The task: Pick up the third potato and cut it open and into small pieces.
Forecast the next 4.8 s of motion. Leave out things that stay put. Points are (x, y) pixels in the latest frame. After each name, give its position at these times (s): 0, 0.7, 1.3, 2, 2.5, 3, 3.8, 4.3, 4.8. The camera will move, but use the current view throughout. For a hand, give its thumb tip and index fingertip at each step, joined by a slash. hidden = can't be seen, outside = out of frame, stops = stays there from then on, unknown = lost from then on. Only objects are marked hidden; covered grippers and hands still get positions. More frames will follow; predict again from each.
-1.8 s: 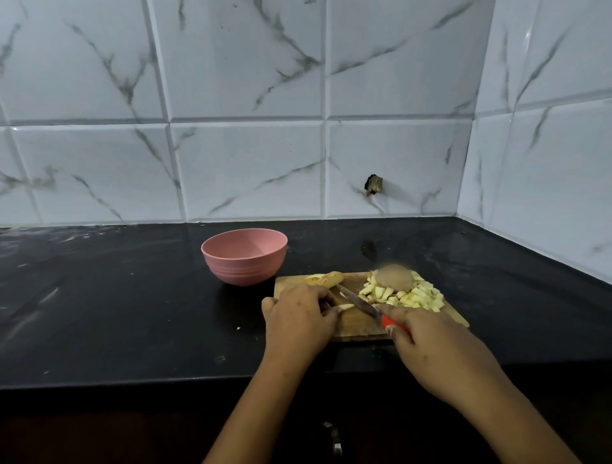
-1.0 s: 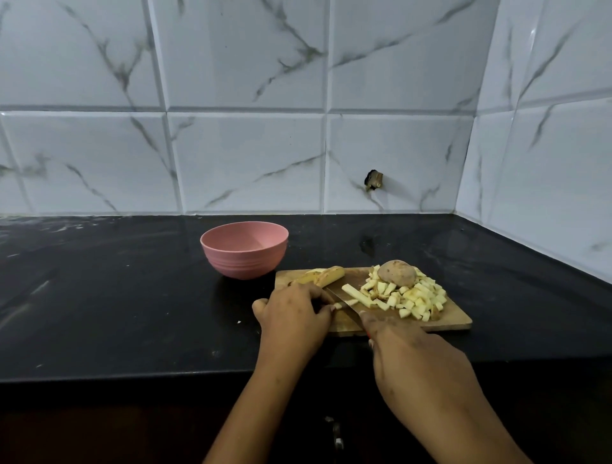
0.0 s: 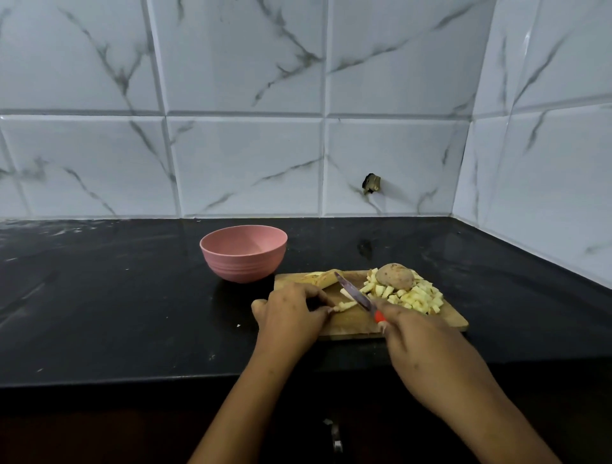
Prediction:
red-handled knife: (363, 300) (399, 304) (364, 326) (360, 314) (354, 309) (340, 309) (338, 308) (331, 315) (330, 315)
pale potato strip: hidden hidden (313, 272) (331, 304) (328, 308) (323, 310) (322, 311) hidden hidden
left hand: (332, 297)/(332, 300) (348, 285)/(350, 279) (297, 256)/(300, 259) (328, 291)/(325, 294) (324, 295)/(323, 293) (317, 305)/(322, 298) (319, 311)/(307, 300) (316, 310)/(310, 303) (315, 307)/(309, 298)
right hand: (382, 305)/(369, 273) (417, 315)/(403, 284) (371, 325)/(353, 300) (378, 312)/(359, 282) (377, 323)/(361, 273) (365, 325)/(346, 287) (359, 330)/(344, 276) (360, 348)/(344, 292) (367, 359)/(342, 292)

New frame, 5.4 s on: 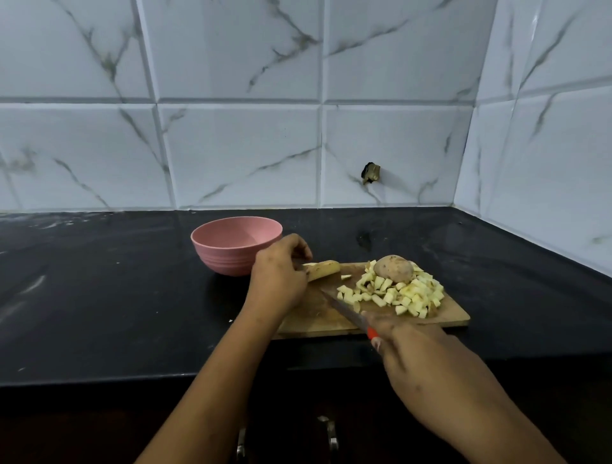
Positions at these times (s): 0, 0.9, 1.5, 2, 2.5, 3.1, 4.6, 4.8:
red-handled knife: (356, 319) (374, 298) (358, 301) (359, 297) (375, 288) (363, 301) (347, 299) (345, 299)
skin-on potato wedge: hidden (295, 276) (297, 277) (312, 276) (337, 299) (343, 302) (339, 308) (339, 308)
left hand: (304, 267)/(314, 257) (279, 272)/(294, 258) (299, 280)/(291, 274) (299, 275)/(300, 275) (322, 285)/(329, 287) (343, 290)/(343, 284) stops
right hand: (376, 316)/(356, 287) (387, 302)/(372, 273) (368, 304)/(355, 278) (372, 300)/(358, 275) (390, 297)/(374, 273) (379, 305)/(364, 271) (364, 304)/(351, 274) (359, 309)/(349, 273)

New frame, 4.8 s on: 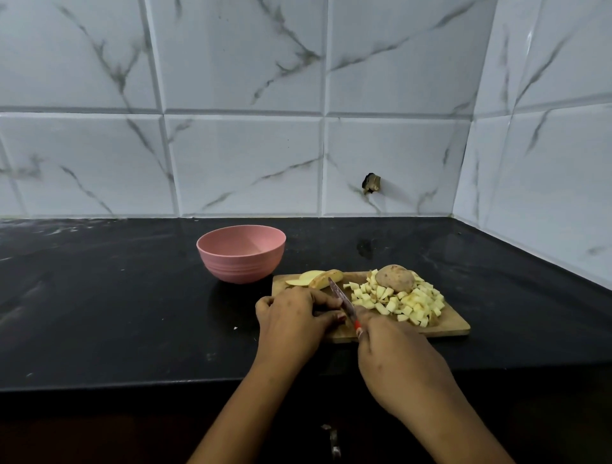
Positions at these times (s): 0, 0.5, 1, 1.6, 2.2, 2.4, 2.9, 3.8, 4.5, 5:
red-handled knife: (348, 307) (339, 298) (350, 310) (370, 302) (365, 320) (356, 316) (358, 316) (348, 314) (346, 312) (356, 306)
skin-on potato wedge: (341, 317) (336, 313) (336, 310) (343, 312) (346, 316) (345, 316) (342, 312) (340, 312) (338, 312) (332, 308)
left hand: (343, 302)/(344, 292) (336, 299)/(341, 294) (338, 300)/(333, 298) (337, 299)/(338, 293) (345, 312)/(334, 321) (347, 311)/(336, 320) (344, 305)/(336, 312) (336, 304)/(336, 312) (337, 302)/(335, 305) (342, 297)/(338, 298)
right hand: (362, 317)/(352, 282) (355, 321)/(344, 287) (360, 317)/(343, 307) (381, 312)/(368, 287) (385, 333)/(370, 291) (383, 339)/(366, 290) (376, 331)/(363, 289) (366, 340)/(351, 287) (362, 346)/(352, 288) (373, 323)/(360, 278)

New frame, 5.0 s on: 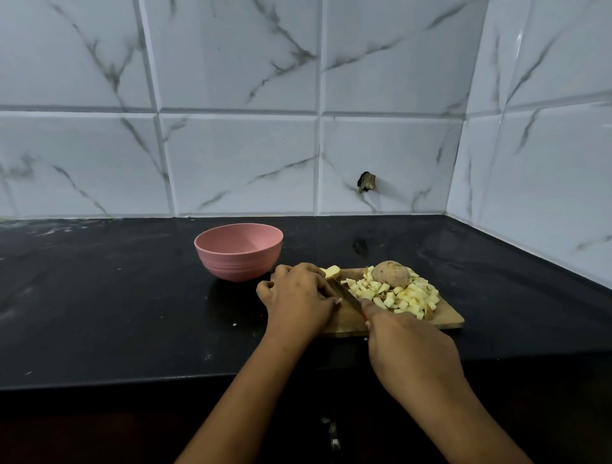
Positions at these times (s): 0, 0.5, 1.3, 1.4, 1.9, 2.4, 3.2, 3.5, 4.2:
red-handled knife: (353, 301) (381, 289) (336, 311) (330, 310) (331, 314) (335, 311) (374, 302) (384, 298) (377, 294)
left hand: (340, 293)/(335, 294) (321, 290)/(318, 275) (314, 286)/(315, 284) (314, 286)/(312, 286) (311, 291)/(309, 277) (309, 286)/(304, 275) (345, 269)/(337, 267) (336, 269)/(332, 267) (321, 263)/(315, 260)
right hand: (370, 317)/(357, 274) (395, 298)/(384, 288) (351, 312)/(338, 277) (351, 324)/(331, 279) (352, 327)/(336, 284) (369, 362)/(345, 295) (390, 297)/(371, 268) (400, 303)/(385, 275) (394, 302)/(380, 276)

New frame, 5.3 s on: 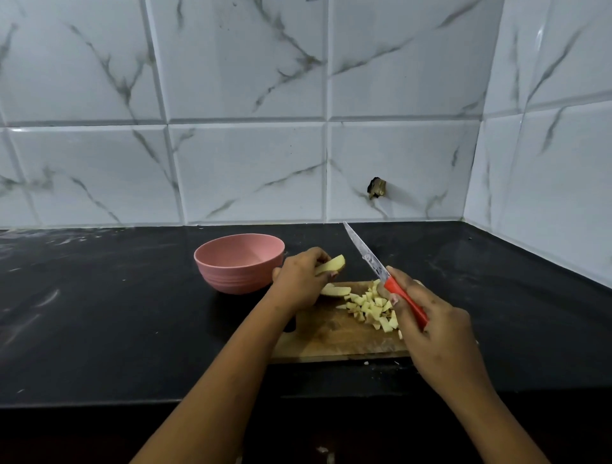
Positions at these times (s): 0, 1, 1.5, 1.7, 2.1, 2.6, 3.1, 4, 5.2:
red-handled knife: (381, 271) (335, 321) (329, 320) (321, 314) (324, 321) (370, 324) (374, 292) (355, 333) (337, 336)
thick skin-on potato slice: (330, 265) (321, 321) (316, 321) (316, 321) (316, 321) (315, 322) hidden hidden hidden
long potato stick: hidden hidden hidden hidden hidden hidden (326, 317) (338, 330) (326, 334)
left hand: (335, 268)/(331, 259) (329, 315)/(314, 298) (329, 316)/(315, 300) (328, 315)/(316, 301) (329, 316)/(316, 304) (329, 316)/(308, 299) (310, 305)/(325, 287) (337, 323)/(334, 330) (329, 326)/(319, 323)
right hand: (392, 298)/(388, 265) (351, 321)/(337, 285) (349, 324)/(332, 286) (351, 338)/(327, 287) (357, 354)/(328, 296) (383, 336)/(365, 299) (388, 323)/(373, 290) (373, 341)/(358, 296) (354, 349)/(341, 301)

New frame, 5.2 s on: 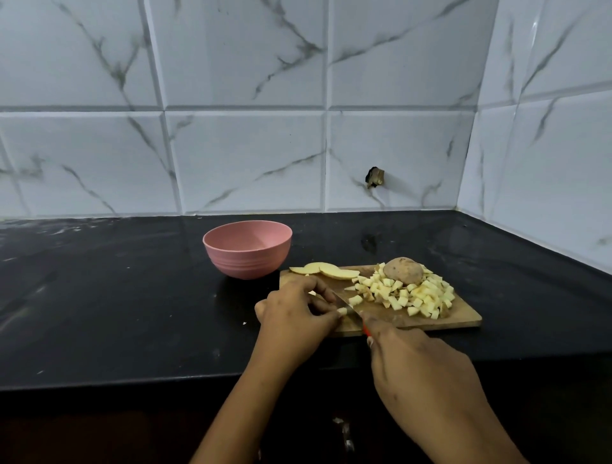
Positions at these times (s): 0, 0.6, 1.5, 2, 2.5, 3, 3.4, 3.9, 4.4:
red-handled knife: (353, 312) (340, 307) (343, 316) (335, 318) (338, 318) (336, 324) (359, 312) (360, 328) (397, 310)
long potato stick: (340, 312) (337, 312) (329, 315) (326, 317) (328, 314) (327, 313) (332, 310) hidden hidden
left hand: (343, 304)/(333, 301) (343, 311)/(324, 290) (327, 314)/(330, 308) (328, 314)/(328, 310) (325, 308)/(324, 303) (324, 309)/(323, 306) (332, 306)/(328, 305) (293, 300)/(304, 287) (308, 284)/(327, 280)
right hand: (371, 324)/(355, 280) (367, 344)/(349, 286) (364, 325)/(346, 282) (358, 347)/(340, 295) (361, 329)/(345, 283) (356, 344)/(340, 299) (380, 315)/(366, 276) (378, 335)/(359, 314) (422, 316)/(433, 337)

